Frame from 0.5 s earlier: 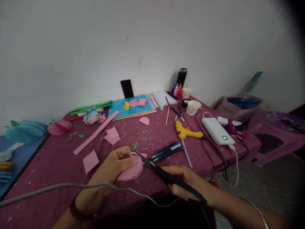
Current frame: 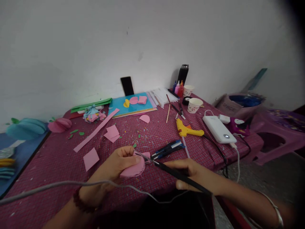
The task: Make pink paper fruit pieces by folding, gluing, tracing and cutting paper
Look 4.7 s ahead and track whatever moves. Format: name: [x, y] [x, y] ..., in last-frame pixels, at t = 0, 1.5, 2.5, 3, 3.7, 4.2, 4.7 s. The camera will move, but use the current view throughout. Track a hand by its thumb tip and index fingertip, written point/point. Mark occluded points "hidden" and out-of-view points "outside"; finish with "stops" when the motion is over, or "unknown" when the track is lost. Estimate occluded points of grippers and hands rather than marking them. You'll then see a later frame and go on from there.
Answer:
black-handled scissors: [163, 167] [159, 141] [150, 133] stops
stack of rounded pink paper: [133, 167] [134, 165] [122, 121] [133, 113] [148, 121] [151, 124] [138, 153]
pink paper semicircle: [133, 165] hidden [127, 125] [134, 116] [129, 119] [131, 120] [131, 120]
left hand: [145, 160]/[136, 160] [138, 156]/[134, 159] [114, 110]/[117, 115] [127, 110]/[128, 111] [127, 114]/[124, 115] [134, 119]/[137, 125] [141, 162]/[133, 165]
right hand: [176, 189]/[157, 166] [165, 152]/[156, 141] [128, 128]/[132, 129] [133, 115]/[134, 122] [151, 122]/[148, 122] [151, 120]/[147, 121] [140, 149]/[140, 143]

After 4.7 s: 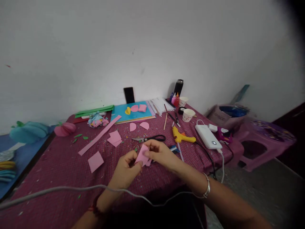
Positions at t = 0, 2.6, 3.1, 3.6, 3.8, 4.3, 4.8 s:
stack of rounded pink paper: [142, 155] [114, 180] [119, 179] [124, 177] [146, 176] [146, 190] [146, 206]
black marker with white end: [177, 119] [177, 119] [175, 118] [173, 117] [166, 144] [165, 165] [170, 193]
small black marker cap: hidden hidden hidden hidden [170, 126] [181, 152] [166, 169]
left hand: [145, 163]/[138, 166] [116, 180]/[111, 182] unknown

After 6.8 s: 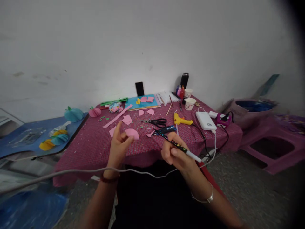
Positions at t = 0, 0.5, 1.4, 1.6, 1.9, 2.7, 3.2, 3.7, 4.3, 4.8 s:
stack of rounded pink paper: [132, 134] [139, 142] [141, 144] [140, 144] [140, 144] [139, 143] [136, 144] [139, 149] [133, 144] [147, 151]
black marker with white end: [181, 148] [167, 159] [160, 157] [159, 157] [159, 156] [163, 156] [159, 156] [159, 156] [168, 148] [164, 141]
left hand: [133, 135]/[126, 124] [136, 142]/[137, 149] [141, 145]/[143, 150] [140, 145]/[141, 151] [140, 144]/[141, 151] [141, 144]/[142, 149] [140, 144]/[140, 146] [137, 143]/[141, 149] [131, 140]/[134, 141] [148, 149]/[146, 146]
right hand: [173, 148]/[167, 141] [158, 154]/[156, 151] [153, 154]/[146, 154] [152, 154]/[147, 154] [153, 154]/[147, 153] [156, 156]/[150, 153] [154, 155]/[148, 152] [154, 155]/[148, 153] [161, 147]/[159, 144] [166, 134]/[163, 139]

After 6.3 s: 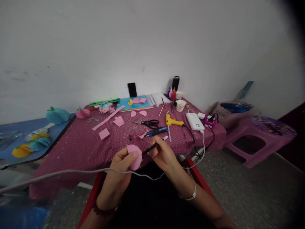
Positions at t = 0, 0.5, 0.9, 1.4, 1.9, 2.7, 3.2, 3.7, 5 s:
stack of rounded pink paper: [135, 156] [134, 156] [135, 156] [135, 156] [133, 154] [131, 153] [134, 155] [132, 149] [132, 153]
black marker with white end: [154, 146] [154, 145] [154, 145] [154, 146] [154, 144] [153, 144] [156, 141] [157, 137] [153, 143]
left hand: [140, 153]/[138, 155] [139, 152]/[133, 161] [139, 152]/[133, 160] [140, 152]/[134, 160] [139, 151]/[132, 159] [137, 149]/[131, 158] [140, 151]/[137, 156] [137, 149]/[134, 146] [139, 151]/[134, 158]
right hand: [156, 136]/[154, 144] [156, 140]/[154, 144] [156, 141]/[154, 144] [156, 140]/[154, 143] [156, 140]/[154, 143] [155, 142]/[155, 143] [157, 137]/[158, 140] [159, 134]/[160, 136] [154, 138]/[154, 141]

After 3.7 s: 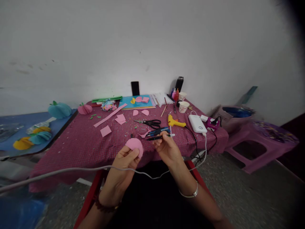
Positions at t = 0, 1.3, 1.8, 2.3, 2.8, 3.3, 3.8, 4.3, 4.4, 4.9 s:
stack of rounded pink paper: [135, 148] [135, 152] [137, 153] [139, 155] [141, 158] [140, 157] [133, 150] [134, 151] [135, 152] [132, 150]
black marker with white end: [160, 137] [156, 143] [155, 140] [158, 141] [157, 139] [158, 139] [156, 141] [157, 142] [156, 140] [157, 144]
left hand: [141, 148]/[137, 145] [143, 151]/[136, 157] [144, 151]/[138, 157] [146, 154]/[141, 159] [148, 157]/[142, 164] [146, 155]/[140, 162] [140, 152]/[136, 151] [141, 152]/[136, 156] [142, 153]/[137, 157] [140, 150]/[134, 154]
right hand: [163, 134]/[163, 136] [158, 138]/[157, 141] [158, 137]/[158, 139] [159, 136]/[159, 139] [158, 135]/[160, 138] [160, 132]/[160, 138] [160, 141]/[157, 139] [158, 139]/[157, 141] [158, 138]/[157, 140] [157, 139]/[156, 142]

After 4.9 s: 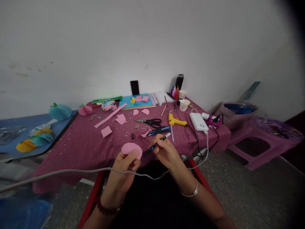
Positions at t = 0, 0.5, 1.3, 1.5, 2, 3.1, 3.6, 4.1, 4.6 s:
stack of rounded pink paper: [132, 151] [129, 148] [127, 146] [127, 146] [128, 146] [130, 148] [134, 150] [136, 152] [139, 156]
left hand: [140, 151]/[135, 154] [138, 148]/[133, 152] [135, 146]/[132, 148] [135, 146]/[131, 148] [136, 147]/[131, 147] [139, 150]/[134, 150] [142, 150]/[138, 157] [144, 153]/[139, 160] [148, 158]/[142, 164]

